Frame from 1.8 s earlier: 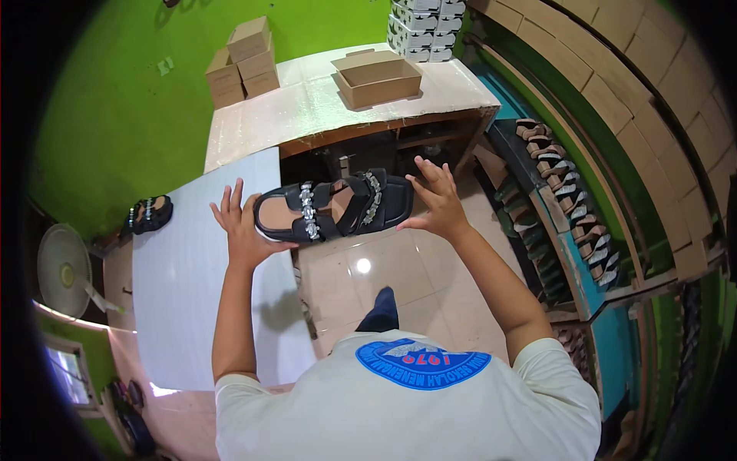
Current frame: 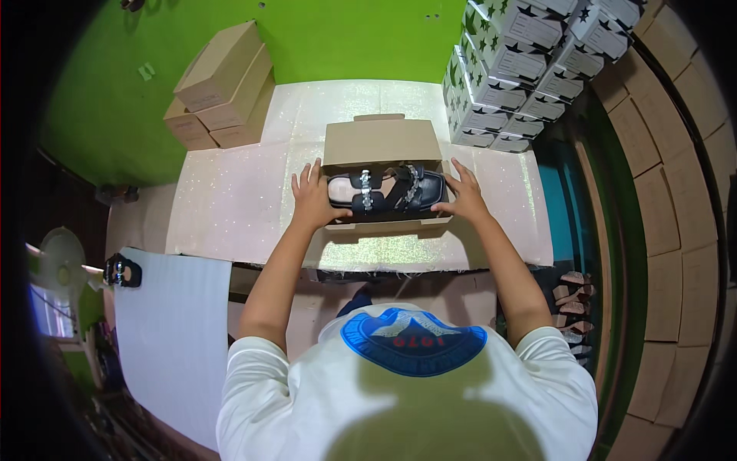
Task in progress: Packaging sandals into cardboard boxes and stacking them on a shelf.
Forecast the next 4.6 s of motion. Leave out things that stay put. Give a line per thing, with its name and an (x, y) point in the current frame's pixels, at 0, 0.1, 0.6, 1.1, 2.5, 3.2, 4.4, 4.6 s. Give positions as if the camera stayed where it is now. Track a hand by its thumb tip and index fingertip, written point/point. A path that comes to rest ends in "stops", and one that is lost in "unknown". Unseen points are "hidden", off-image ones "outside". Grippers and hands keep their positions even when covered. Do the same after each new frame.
left hand: (350, 217)/(328, 179) (347, 216)/(333, 186) (341, 224)/(312, 187) (345, 223)/(323, 192) (329, 114)/(319, 120) (372, 239)/(371, 216) (341, 235)/(331, 210) (338, 219)/(329, 197)
right hand: (433, 211)/(440, 179) (432, 208)/(437, 181) (428, 230)/(447, 186) (430, 216)/(437, 192) (404, 129)/(406, 107) (406, 235)/(401, 220) (433, 231)/(441, 204) (436, 217)/(445, 194)

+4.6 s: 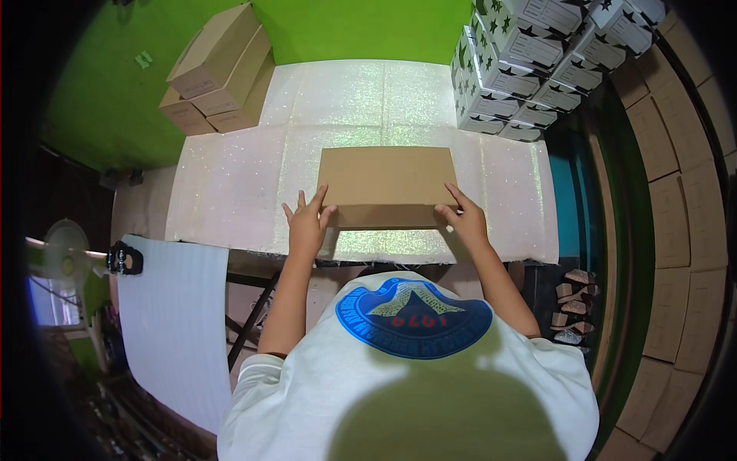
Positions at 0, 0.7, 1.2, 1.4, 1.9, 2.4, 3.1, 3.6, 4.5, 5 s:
brown cardboard shoebox: (387, 184) (383, 146) (386, 147) (379, 167) (383, 173) (528, 108) hidden hidden hidden hidden
left hand: (333, 208)/(324, 185) (359, 158)/(342, 115) (361, 173)/(342, 119) (344, 191)/(336, 140) (330, 204)/(340, 159) (416, 138)/(446, 103) unknown
right hand: (436, 209)/(447, 183) (414, 159)/(412, 128) (411, 177)/(412, 130) (414, 194)/(407, 150) (429, 202)/(414, 163) (568, 191)/(584, 143) unknown

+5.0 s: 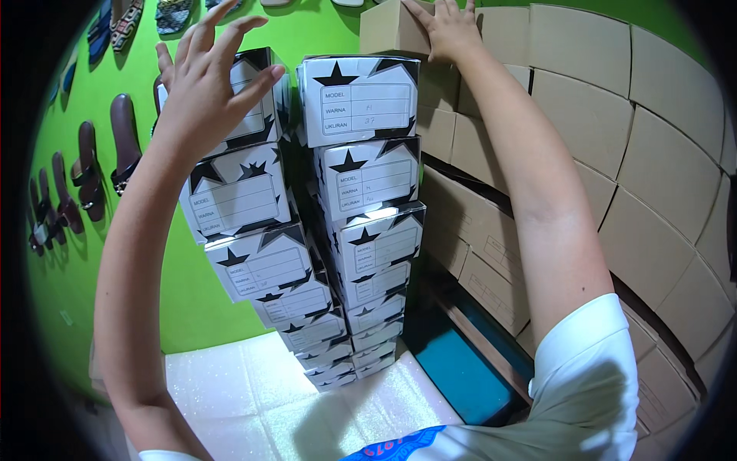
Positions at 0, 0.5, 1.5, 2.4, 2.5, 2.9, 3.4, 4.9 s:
brown cardboard shoebox: (400, 30) (390, 31) (416, 33) (430, 41) (430, 41) (434, 40) (427, 48) hidden
left hand: (266, 70)/(260, 19) (264, 86)/(267, 38) unknown
right hand: (433, 56)/outside (404, 39)/(384, 9) (431, 41)/(424, 28) (453, 68)/(437, 27) (451, 67)/(439, 27) (447, 54)/(447, 29) (418, 44)/(425, 22) (299, 307)/(292, 263)

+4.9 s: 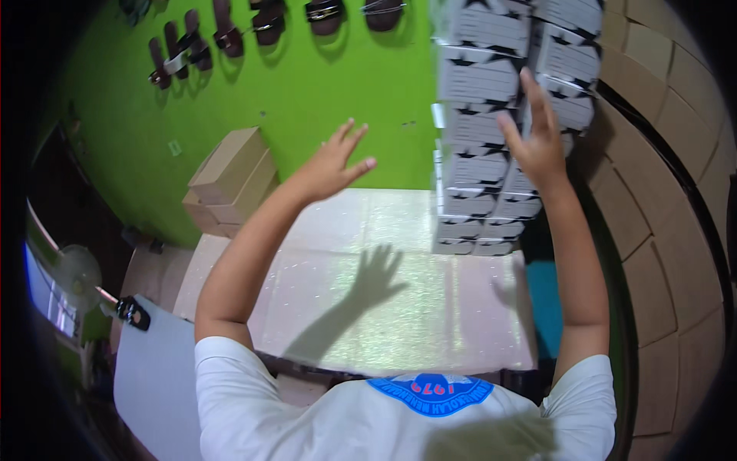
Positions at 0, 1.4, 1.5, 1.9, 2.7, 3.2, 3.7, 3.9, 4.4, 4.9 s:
brown cardboard shoebox: (227, 166) (209, 174) (219, 184) (297, 258) (314, 275) (313, 281) (320, 280) (319, 280) (354, 245) (358, 236)
left hand: (373, 161)/(359, 125) (227, 210)/(217, 195) (249, 229)/(236, 211) (319, 307)/(302, 288) (314, 311)/(318, 296) (320, 327)/(328, 310) (325, 336)/(330, 308) (320, 325)/(322, 299) (316, 335)/(319, 314) (309, 332)/(310, 315)
right hand: (502, 118)/(521, 73) (249, 206)/(267, 191) (274, 218)/(292, 204) (356, 297)/(365, 288) (332, 309)/(335, 279) (349, 313)/(339, 294) (359, 313)/(347, 294) (358, 315)/(349, 291) (393, 269)/(383, 247) (388, 254)/(373, 231)

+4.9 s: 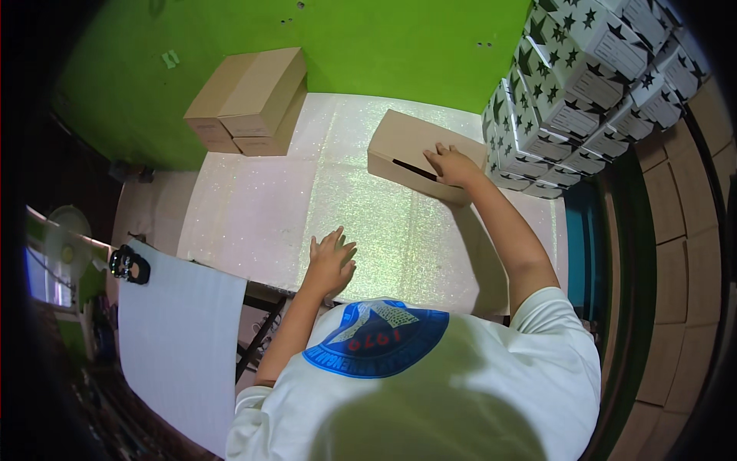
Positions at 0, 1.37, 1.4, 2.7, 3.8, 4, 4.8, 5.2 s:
brown cardboard shoebox: (426, 157) (389, 233) (389, 233) (393, 234) (397, 226) stops
left hand: (352, 265)/(353, 245) (361, 262)/(362, 245) (355, 251)/(353, 234) (348, 263)/(343, 254) (308, 376)/(304, 359) (297, 389)/(293, 371) (246, 436)/(241, 423) (214, 427)/(209, 415)
right hand: (441, 178)/(426, 150) (450, 219)/(453, 198) (451, 225)/(456, 205) (439, 271)/(442, 264) (357, 388)/(360, 371) (344, 408)/(346, 394) (272, 443)/(269, 432) (246, 433)/(243, 424)

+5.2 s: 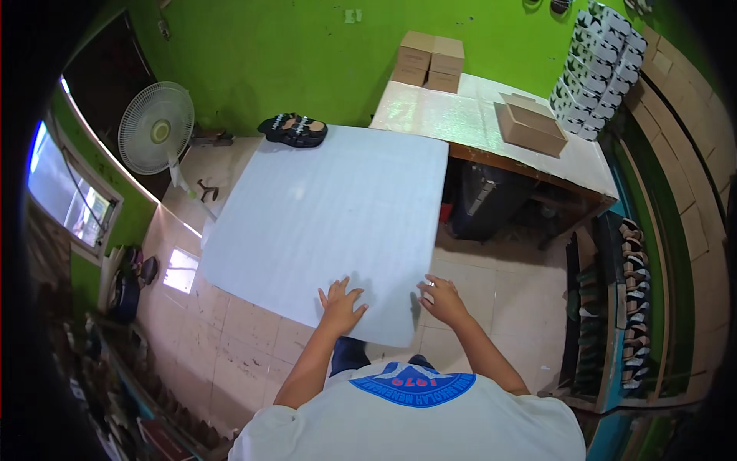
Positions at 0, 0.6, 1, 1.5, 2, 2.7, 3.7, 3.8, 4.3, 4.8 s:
black double-strap jeweled sandals: (293, 129) (293, 129) (295, 130) (294, 133) (305, 166) (525, 236) (567, 146) (564, 138) (546, 120) (536, 126)
left hand: (366, 308)/(362, 292) (270, 180)/(267, 164) (275, 151)/(268, 123) (269, 156)/(270, 129) (280, 193)/(276, 160) (465, 245)/(470, 188) (530, 156)/(525, 119) (530, 146)/(524, 112) (520, 130)/(509, 110) (511, 141)/(499, 118)
right hand: (421, 301)/(419, 287) (334, 189)/(336, 173) (319, 153)/(335, 123) (323, 156)/(335, 136) (341, 191)/(353, 164) (541, 276)/(566, 248) (581, 185)/(593, 165) (578, 176)/(588, 158) (562, 144)/(565, 131) (550, 147)/(551, 133)

